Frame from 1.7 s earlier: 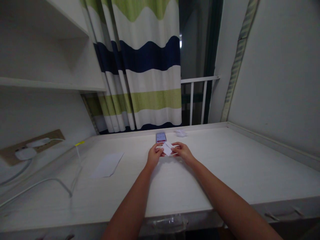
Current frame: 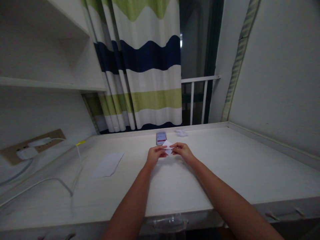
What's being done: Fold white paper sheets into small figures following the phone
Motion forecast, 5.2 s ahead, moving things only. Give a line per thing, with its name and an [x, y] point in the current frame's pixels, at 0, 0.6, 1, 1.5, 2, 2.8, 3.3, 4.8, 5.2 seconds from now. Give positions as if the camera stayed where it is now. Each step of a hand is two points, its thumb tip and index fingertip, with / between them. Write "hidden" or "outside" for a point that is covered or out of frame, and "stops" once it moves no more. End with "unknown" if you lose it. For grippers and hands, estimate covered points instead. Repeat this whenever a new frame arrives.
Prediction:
left hand: [167, 150]/[167, 147] [165, 150]/[166, 147] [164, 150]/[165, 147] [166, 149]/[164, 148] [167, 149]/[164, 147] [168, 150]/[167, 151] [170, 152]/[169, 151] [167, 148]/[167, 154] [173, 157]/[169, 149]

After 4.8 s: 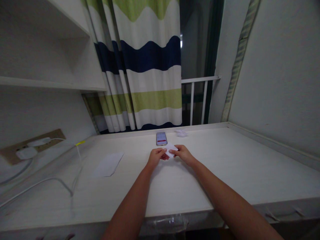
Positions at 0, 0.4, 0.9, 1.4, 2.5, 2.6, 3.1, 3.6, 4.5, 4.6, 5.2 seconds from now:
left hand: [168, 149]/[167, 154] [173, 157]/[169, 149] [172, 153]/[169, 149] [167, 149]/[164, 146] [169, 152]/[167, 149] [169, 152]/[167, 149] [167, 151]/[166, 147] [167, 151]/[167, 147] [167, 151]/[167, 149] [168, 150]/[167, 149] [166, 148]/[166, 147]
right hand: [169, 151]/[170, 153] [169, 150]/[169, 151] [169, 151]/[169, 152] [171, 148]/[172, 145] [170, 150]/[169, 147] stops

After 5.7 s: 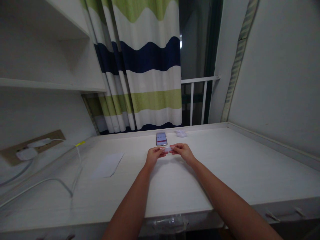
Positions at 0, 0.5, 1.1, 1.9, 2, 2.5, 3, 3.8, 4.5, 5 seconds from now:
left hand: [166, 148]/[166, 148] [164, 147]/[165, 147] [169, 153]/[169, 152] [171, 156]/[168, 152] [170, 156]/[168, 152] [167, 154]/[166, 149] [165, 151]/[166, 149] [170, 157]/[167, 148] [172, 157]/[171, 161] [173, 157]/[172, 162]
right hand: [171, 148]/[170, 147] [172, 145]/[172, 147] [172, 145]/[171, 145] [168, 153]/[168, 146] [168, 153]/[169, 146] [169, 152]/[167, 148] [169, 151]/[168, 150] [168, 152]/[168, 152] stops

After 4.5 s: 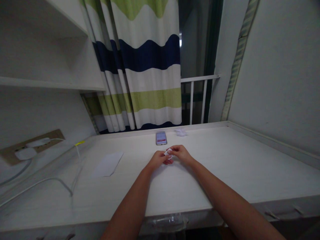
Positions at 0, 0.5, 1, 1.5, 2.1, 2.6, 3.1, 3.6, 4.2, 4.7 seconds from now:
left hand: [172, 156]/[171, 160] [173, 156]/[172, 161] [174, 156]/[171, 162] [173, 157]/[171, 157] [169, 151]/[167, 152] [169, 151]/[166, 152] [163, 146]/[162, 147] [160, 145]/[160, 145] [167, 149]/[160, 146] [167, 149]/[160, 148]
right hand: [168, 152]/[166, 152] [168, 151]/[168, 153] [168, 149]/[170, 153] [169, 149]/[170, 151] [168, 151]/[168, 151] [168, 152]/[170, 153] [169, 149]/[171, 150] [171, 145]/[173, 146] stops

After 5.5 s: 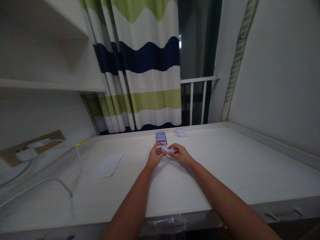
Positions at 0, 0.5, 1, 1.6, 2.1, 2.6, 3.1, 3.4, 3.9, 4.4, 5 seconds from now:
left hand: [168, 152]/[163, 146] [169, 153]/[163, 146] [169, 153]/[164, 146] [169, 153]/[165, 147] [168, 152]/[164, 147] [168, 151]/[165, 148] [168, 151]/[166, 149] [167, 150]/[167, 149] [168, 150]/[167, 150] [167, 150]/[167, 150] [163, 146]/[164, 147]

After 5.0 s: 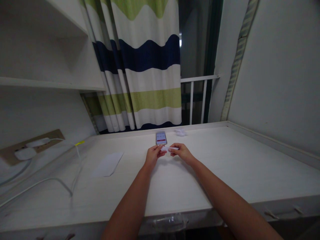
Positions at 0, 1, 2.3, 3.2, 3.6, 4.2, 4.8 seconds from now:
left hand: [163, 145]/[164, 146] [158, 142]/[160, 144] [161, 145]/[162, 144] [168, 150]/[168, 145] [168, 150]/[169, 146] [168, 152]/[169, 148] [170, 154]/[170, 147]

